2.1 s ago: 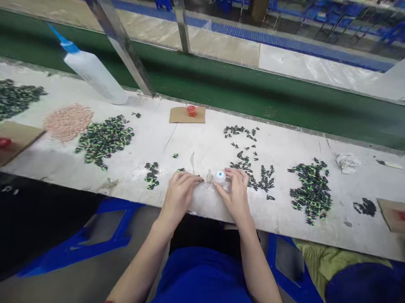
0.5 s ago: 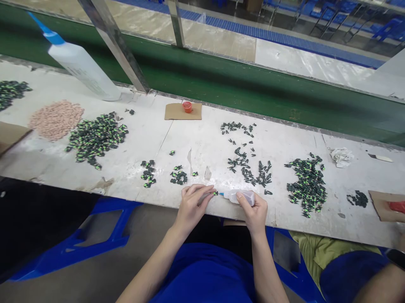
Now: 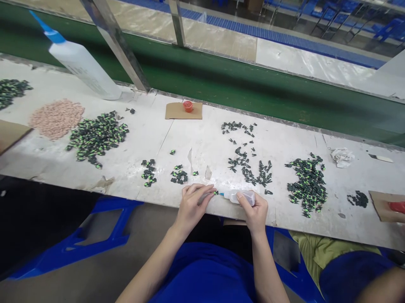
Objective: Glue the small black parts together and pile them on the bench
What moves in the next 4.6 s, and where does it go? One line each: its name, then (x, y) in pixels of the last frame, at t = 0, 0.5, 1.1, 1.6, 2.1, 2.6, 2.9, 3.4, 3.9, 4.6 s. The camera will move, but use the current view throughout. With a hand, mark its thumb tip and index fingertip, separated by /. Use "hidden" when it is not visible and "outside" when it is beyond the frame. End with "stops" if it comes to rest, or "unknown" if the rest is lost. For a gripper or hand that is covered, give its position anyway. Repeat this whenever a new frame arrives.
small glue bottle with blue tip: (240, 197) (248, 195) (221, 176) stops
small black and green part: (216, 193) (215, 193) (216, 193) (222, 196) (237, 207) (238, 206) (241, 208) (240, 209) (242, 209) (239, 213)
tiny black part: (268, 192) (268, 192) (268, 192) (267, 194) (248, 208) (241, 205) (243, 205) (243, 208) (244, 209) hidden
left hand: (212, 192)/(215, 186) (212, 192)/(216, 186) (213, 195)/(216, 193) (218, 198)/(221, 195) (233, 210)/(241, 204) (236, 210)/(241, 208) (238, 211)/(242, 208) (238, 211)/(243, 211) (238, 211)/(247, 207) (233, 208)/(244, 212)
right hand: (238, 193)/(241, 205) (248, 192)/(245, 197) (218, 187)/(227, 169) (273, 196)/(267, 197) (251, 211)/(249, 206) (242, 206)/(240, 204) (243, 207)/(243, 205) (245, 214)/(242, 206) (244, 210)/(243, 204) (238, 212)/(244, 202)

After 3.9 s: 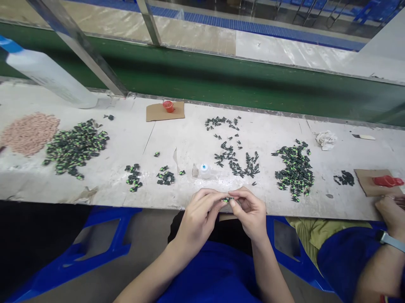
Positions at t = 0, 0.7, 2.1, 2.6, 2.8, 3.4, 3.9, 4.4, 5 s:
small glue bottle with blue tip: (204, 171) (204, 171) (204, 171) (208, 173) (217, 178) (217, 180) stops
small black and green part: (227, 199) (225, 203) (286, 186) hidden hidden hidden hidden hidden hidden
small black and green part: hidden hidden (182, 172) (195, 181) (197, 185) stops
left hand: (223, 202)/(231, 197) (218, 200)/(229, 202) (182, 177)/(183, 174) (192, 181)/(195, 181) (193, 185)/(197, 177) (193, 184)/(195, 178) stops
right hand: (230, 200)/(228, 194) (223, 203)/(231, 193) (278, 180)/(285, 179) (203, 178)/(208, 170) (212, 186)/(218, 181) (222, 179)/(224, 188) (220, 179)/(222, 187) (219, 179)/(221, 187) (223, 179)/(225, 187)

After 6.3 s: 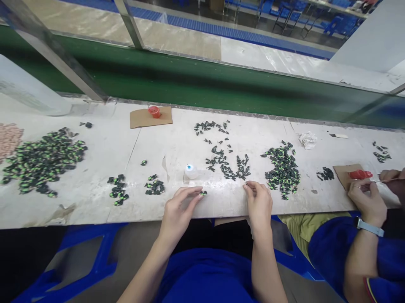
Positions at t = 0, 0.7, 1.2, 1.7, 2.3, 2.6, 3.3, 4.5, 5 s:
small glue bottle with blue tip: (190, 172) (190, 172) (190, 172) (190, 172) (190, 172) (190, 172) (212, 181) (210, 185) (210, 185)
small black and green part: (204, 193) (213, 195) (218, 199) (219, 201) (239, 188) hidden hidden hidden hidden
tiny black part: (245, 184) (216, 194) (219, 199) (222, 200) hidden hidden hidden hidden hidden
left hand: (200, 195)/(202, 192) (211, 198)/(215, 194) (215, 204)/(219, 200) (214, 202)/(220, 195) (203, 199)/(208, 194) (155, 181)/(164, 178) (187, 190)/(192, 187) (187, 190)/(188, 189) (188, 190)/(188, 189)
right hand: (248, 185)/(245, 185) (217, 197)/(215, 197) (221, 204)/(219, 198) (221, 202)/(223, 193) (242, 190)/(243, 187) (249, 177)/(257, 172) (212, 187)/(216, 181) (213, 183)/(214, 189) (213, 183)/(214, 189)

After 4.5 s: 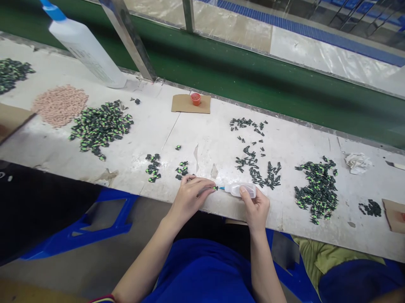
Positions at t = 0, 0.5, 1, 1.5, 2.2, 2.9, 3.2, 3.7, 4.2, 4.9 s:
small glue bottle with blue tip: (241, 190) (242, 191) (242, 191) (231, 176) (221, 174) stops
small black and green part: (216, 188) (216, 188) (216, 188) (215, 189) (229, 208) (241, 203) (241, 207) (245, 216) (244, 217) (248, 225)
tiny black part: hidden hidden hidden hidden (275, 186) (247, 206) (244, 207) (247, 214) hidden hidden
left hand: (214, 187)/(215, 186) (214, 187)/(214, 187) (214, 187)/(214, 187) (211, 188)/(214, 189) (225, 209)/(233, 209) (237, 204)/(244, 203) (237, 206)/(246, 209) (239, 212)/(249, 218) (240, 213)/(248, 219) (240, 216)/(250, 224)
right hand: (242, 187)/(239, 193) (242, 188)/(240, 194) (242, 187)/(241, 195) (223, 181)/(235, 173) (279, 187)/(275, 187) (251, 211)/(246, 198) (247, 211)/(245, 196) (245, 218)/(247, 209) (245, 219)/(246, 213) (250, 224)/(251, 232)

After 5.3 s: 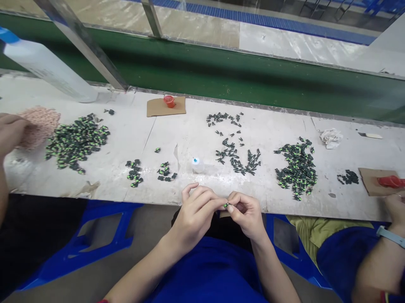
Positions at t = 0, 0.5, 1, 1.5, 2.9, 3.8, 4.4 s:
small glue bottle with blue tip: (196, 164) (196, 164) (195, 163) (210, 177) (215, 177) (224, 167) (199, 167)
small black and green part: (226, 205) (264, 183) hidden hidden hidden hidden hidden
small black and green part: hidden hidden (179, 171) (188, 180) (195, 181) (195, 182) (191, 187)
left hand: (214, 199)/(226, 205) (197, 190)/(205, 184) (177, 175)/(184, 173) (184, 180)/(188, 180) (191, 180)/(193, 182) (192, 181)/(194, 180) (185, 190)/(188, 190)
right hand: (226, 205)/(230, 213) (262, 186)/(261, 187) (192, 175)/(201, 155) (212, 184)/(215, 178) (220, 174)/(224, 182) (226, 173)/(234, 175) (252, 164)/(256, 159)

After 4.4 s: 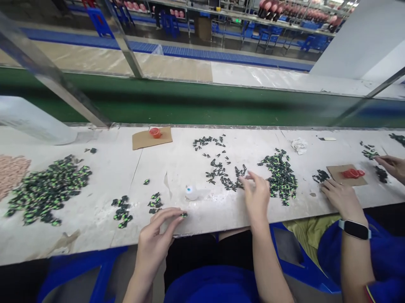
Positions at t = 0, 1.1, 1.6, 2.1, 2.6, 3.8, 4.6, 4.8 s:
small glue bottle with blue tip: (190, 192) (190, 192) (190, 192) (190, 192) (190, 192) (190, 192) (187, 193) (201, 195)
small black and green part: (184, 214) (207, 214) (209, 201) (210, 203) (212, 205) (229, 198) hidden hidden
tiny black part: hidden (237, 170) (219, 197) (212, 200) (214, 203) hidden hidden hidden
small black and green part: hidden hidden hidden hidden hidden hidden (172, 204) (183, 208)
left hand: (179, 218)/(181, 217) (205, 217)/(207, 216) (207, 203)/(210, 199) (206, 206)/(213, 201) (210, 211)/(215, 204) (211, 217)/(209, 203) (168, 206)/(175, 204) (185, 208)/(185, 209)
right hand: (238, 179)/(242, 174) (239, 173)/(235, 172) (219, 197)/(217, 195) (214, 202)/(211, 200) (218, 209)/(214, 210) (234, 200)/(230, 197) (187, 200)/(189, 191) (199, 204)/(205, 196)

